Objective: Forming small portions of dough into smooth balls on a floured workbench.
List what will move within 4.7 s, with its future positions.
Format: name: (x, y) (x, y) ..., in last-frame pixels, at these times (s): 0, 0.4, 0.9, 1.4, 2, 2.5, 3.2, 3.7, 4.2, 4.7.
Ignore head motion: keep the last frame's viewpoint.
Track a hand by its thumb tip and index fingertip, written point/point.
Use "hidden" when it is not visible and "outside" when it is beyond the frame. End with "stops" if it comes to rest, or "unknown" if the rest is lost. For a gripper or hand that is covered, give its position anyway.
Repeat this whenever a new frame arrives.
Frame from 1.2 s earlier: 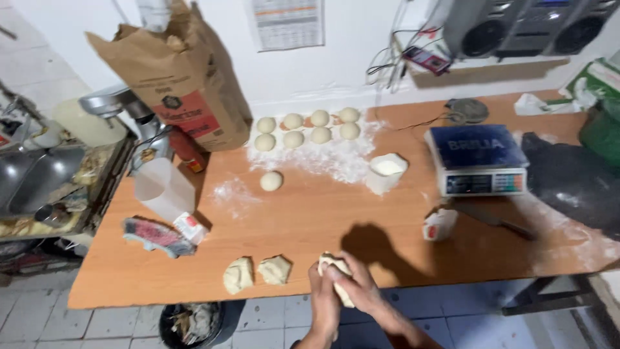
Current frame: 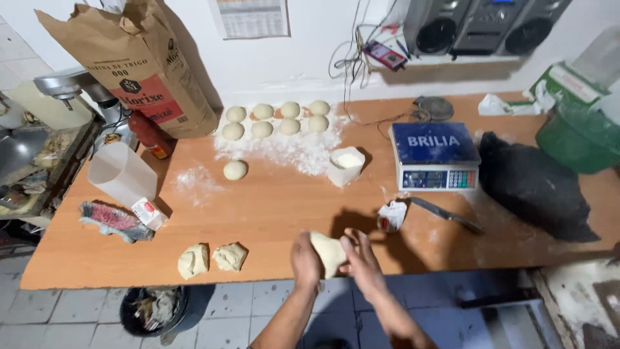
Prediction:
pale dough portion: (328, 253) (323, 247) (306, 241) (329, 246) (340, 232) (320, 242) (310, 223) (284, 235) (280, 207) (348, 227)
left hand: (308, 236)/(322, 243) (310, 225)/(323, 229) (289, 221)/(308, 224) (311, 224)/(329, 226) (334, 218)/(342, 222) (303, 223)/(320, 231) (268, 218)/(286, 216) (260, 221)/(279, 213) (264, 187)/(288, 182) (312, 209)/(351, 198)
right hand: (341, 244)/(338, 237) (331, 235)/(331, 235) (324, 231)/(321, 229) (341, 231)/(342, 228) (351, 235)/(350, 227) (327, 236)/(332, 227) (306, 218)/(316, 214) (281, 238)/(285, 224) (282, 224)/(298, 187) (312, 250)/(349, 191)

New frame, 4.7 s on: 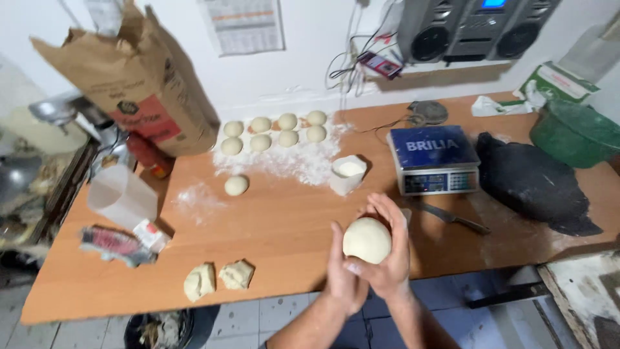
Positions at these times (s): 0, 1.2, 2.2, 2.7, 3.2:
pale dough portion: (367, 241) (440, 256) (331, 251) (297, 242) (317, 247)
left hand: (330, 224)/(366, 211) (400, 225)/(441, 210) (283, 211)/(323, 187) (261, 204)/(310, 193) (282, 232)/(321, 216)
right hand: (335, 267)/(367, 206) (413, 291)/(440, 226) (319, 278)/(339, 216) (282, 285)/(302, 218) (284, 285)/(305, 220)

